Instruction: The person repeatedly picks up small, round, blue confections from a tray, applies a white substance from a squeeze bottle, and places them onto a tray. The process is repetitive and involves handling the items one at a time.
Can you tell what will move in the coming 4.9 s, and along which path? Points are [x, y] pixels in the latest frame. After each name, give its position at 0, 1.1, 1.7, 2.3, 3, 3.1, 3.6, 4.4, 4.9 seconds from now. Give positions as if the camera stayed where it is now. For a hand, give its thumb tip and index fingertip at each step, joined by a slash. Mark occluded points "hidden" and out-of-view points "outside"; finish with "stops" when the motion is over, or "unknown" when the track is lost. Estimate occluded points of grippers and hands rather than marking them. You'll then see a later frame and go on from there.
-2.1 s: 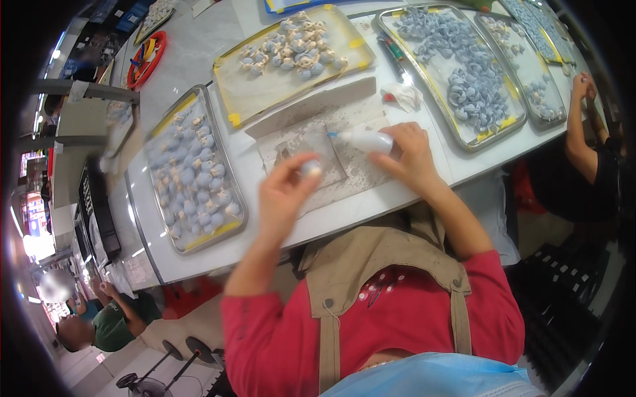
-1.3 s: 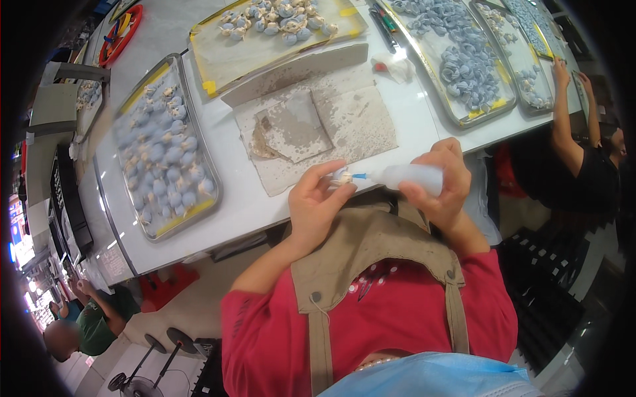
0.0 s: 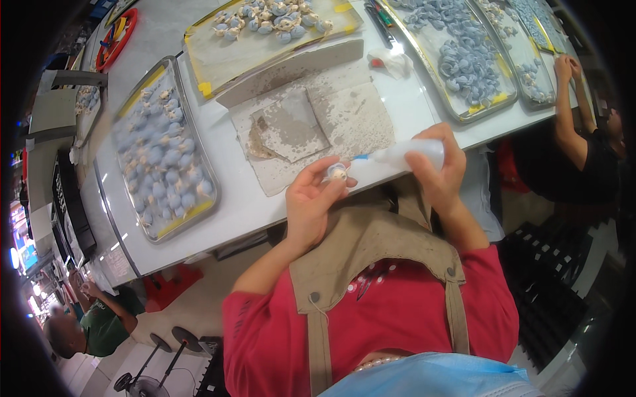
white squeeze bottle with blue nozzle: [407, 154] [352, 98] stops
small blue and cream figurine: [337, 174] [351, 176] [345, 168] [351, 174] [361, 187] [362, 190] [365, 189] [342, 185] [157, 102]
small blue shell piece: hidden [424, 37] [350, 164] [352, 171] [361, 186] [362, 190] [365, 189] [342, 184] hidden
left hand: [341, 182]/[335, 158] [355, 187]/[351, 160] [356, 180]/[351, 150] [355, 184]/[353, 158] [362, 200]/[366, 173] [362, 202]/[366, 177] [364, 202]/[369, 179] [344, 192]/[342, 170] [168, 97]/[156, 96]
right hand: [405, 153]/[417, 139] [427, 39]/[424, 31] [366, 180]/[365, 168] [368, 181]/[368, 168] [367, 204]/[345, 165] [364, 204]/[343, 169] [368, 200]/[346, 170] [357, 185]/[340, 162] [386, 129]/[382, 121]

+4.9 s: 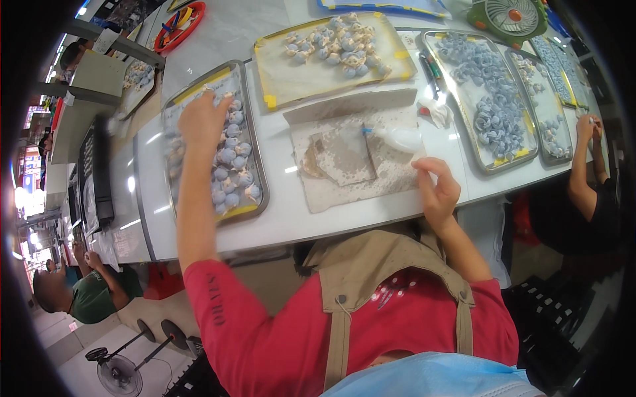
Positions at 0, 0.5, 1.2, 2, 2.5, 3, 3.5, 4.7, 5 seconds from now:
white squeeze bottle with blue nozzle: [399, 138] [399, 138] [441, 193] [435, 209] [439, 205] [419, 157] [407, 137] stops
small blue and cream figurine: [291, 51] [292, 53] [376, 198] [376, 204] [380, 202] [373, 198] [379, 203] [386, 206] [389, 206]
left hand: [230, 99]/[217, 95] [303, 59]/[297, 49] [383, 208]/[378, 184] [382, 214]/[380, 190] [382, 210]/[380, 190] [367, 203]/[373, 186] [369, 207]/[381, 190] [390, 217]/[387, 188] [392, 218]/[390, 191]
right hand: [423, 170]/[421, 163] [429, 154]/[429, 143] [439, 194]/[448, 179] [422, 214]/[442, 198] [427, 209]/[445, 195] [422, 156]/[426, 151] [469, 92]/[468, 84] [400, 217]/[401, 204] [403, 216]/[405, 205]

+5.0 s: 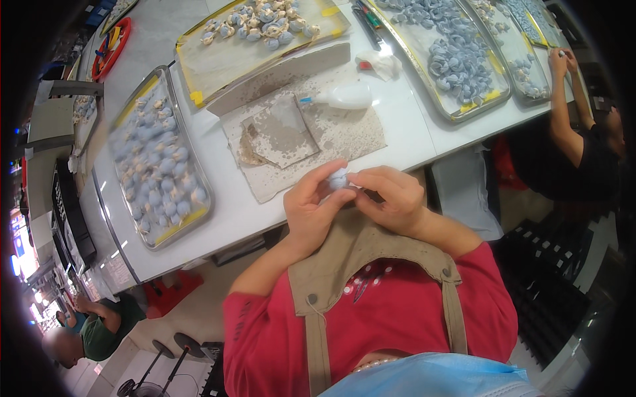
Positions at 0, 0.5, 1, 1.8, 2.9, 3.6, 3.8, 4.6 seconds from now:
small blue and cream figurine: [338, 181] [345, 186] [348, 194] [341, 190] [335, 192] [163, 142] hidden hidden
small blue shell piece: [338, 179] [345, 186] [348, 194] [341, 189] [335, 192] [162, 141] hidden hidden
left hand: [346, 193]/[339, 163] [348, 197]/[343, 168] [347, 207]/[350, 178] [341, 209]/[339, 169] [343, 201]/[341, 179] [176, 137]/[162, 134] [179, 91]/[169, 85] [310, 176]/[313, 153]
right hand: [358, 188]/[355, 176] [365, 176]/[365, 159] [354, 205]/[340, 170] [356, 200]/[335, 161] [348, 193]/[331, 169] [376, 142]/[373, 129] [379, 136]/[374, 128] [358, 110]/[363, 85]

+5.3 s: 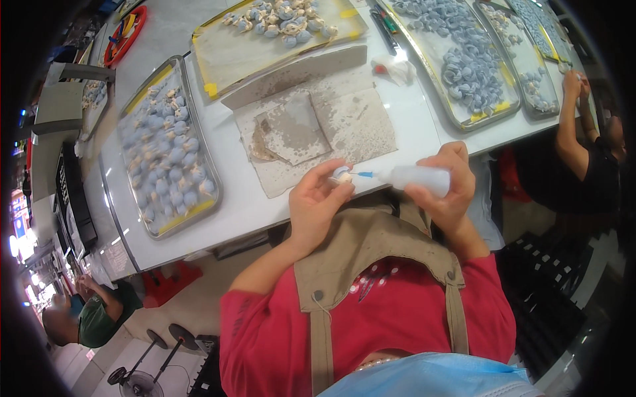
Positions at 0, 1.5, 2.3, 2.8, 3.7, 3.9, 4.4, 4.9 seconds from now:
white squeeze bottle with blue nozzle: [413, 180] [402, 147] [361, 102] stops
small blue and cream figurine: [341, 176] [335, 177] [356, 181] [356, 171] [353, 179] [354, 181] [362, 193] [366, 201]
small blue shell piece: hidden hidden [456, 93] [409, 149] [354, 177] [354, 180] [362, 192] [366, 201]
left hand: [347, 188]/[341, 161] [337, 184]/[334, 163] [355, 191]/[356, 166] [351, 174]/[355, 155] [357, 190]/[357, 163] [355, 191]/[356, 167] [363, 207]/[367, 178] [365, 209]/[373, 192]
right hand: [405, 185]/[424, 164] [396, 153]/[408, 137] [456, 98]/[459, 87] [401, 157]/[412, 135] [370, 187]/[374, 181] [369, 188]/[375, 181] [367, 208]/[351, 173] [368, 209]/[354, 181]

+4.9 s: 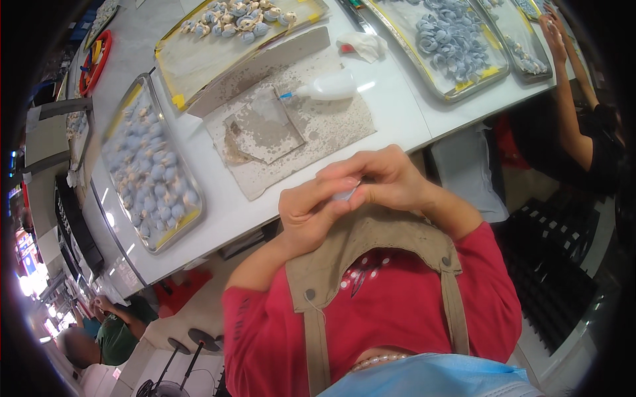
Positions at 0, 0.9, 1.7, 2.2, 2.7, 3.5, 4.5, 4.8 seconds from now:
small blue and cream figurine: [344, 193] [317, 189] hidden hidden hidden hidden hidden hidden
small blue shell piece: [344, 193] [317, 189] hidden hidden hidden hidden hidden hidden
small blue and cream figurine: hidden hidden hidden [134, 219] [156, 230] hidden hidden [155, 252]
left hand: [345, 201]/[350, 182] [319, 199]/[318, 180] [150, 221]/[140, 219] [141, 221]/[126, 212] [162, 235]/[149, 225] [151, 243]/[149, 234] [144, 247]/[139, 230] [153, 248]/[146, 232]
right hand: [347, 202]/[329, 174] [320, 195]/[299, 172] [200, 224]/[197, 221] [168, 229]/[155, 222] [167, 232]/[148, 224] [148, 202]/[138, 207] [153, 246]/[142, 232] [151, 251]/[152, 236]

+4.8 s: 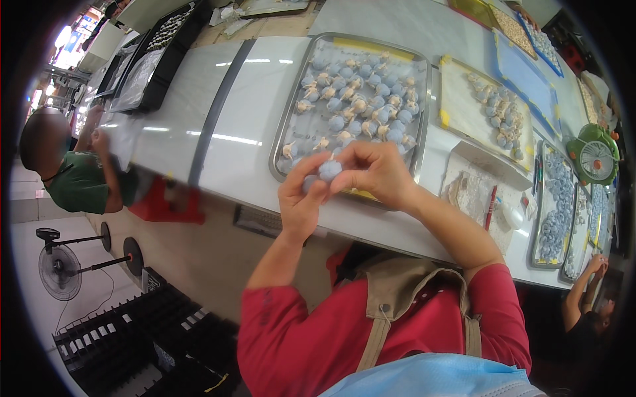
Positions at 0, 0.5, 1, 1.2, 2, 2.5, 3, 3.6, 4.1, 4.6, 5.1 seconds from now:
white squeeze bottle with blue nozzle: [511, 213] [511, 213] [511, 213] [511, 213] [511, 213] [511, 213] [511, 213] [512, 214] [516, 232] [522, 265] [522, 276]
small blue and cream figurine: [311, 184] [302, 170] hidden hidden hidden hidden hidden hidden hidden hidden hidden
small blue and cream figurine: [330, 170] [304, 150] hidden hidden hidden hidden hidden hidden hidden hidden hidden
small blue and cream figurine: hidden hidden [318, 130] [325, 142] [321, 137] hidden hidden hidden hidden hidden hidden
small blue and cream figurine: hidden hidden hidden hidden hidden hidden hidden [489, 158] [473, 234] [482, 246] [476, 248]
left hand: [320, 179]/[323, 157] [285, 153]/[304, 141] [294, 135]/[299, 122] [313, 143]/[316, 128] [326, 148]/[318, 129] [358, 114]/[357, 101] [502, 135]/[506, 124] [490, 166]/[490, 149] [475, 236]/[477, 226] [483, 258]/[485, 233] [476, 259]/[481, 235]
right hand: [332, 183]/[336, 169] [340, 140]/[345, 133] [330, 139]/[320, 122] [337, 155]/[322, 130] [354, 165]/[353, 143] [480, 224]/[484, 218] [509, 247]/[512, 244] [511, 220]/[520, 210] [509, 239]/[510, 231] [520, 267]/[518, 258] [509, 278]/[524, 271]

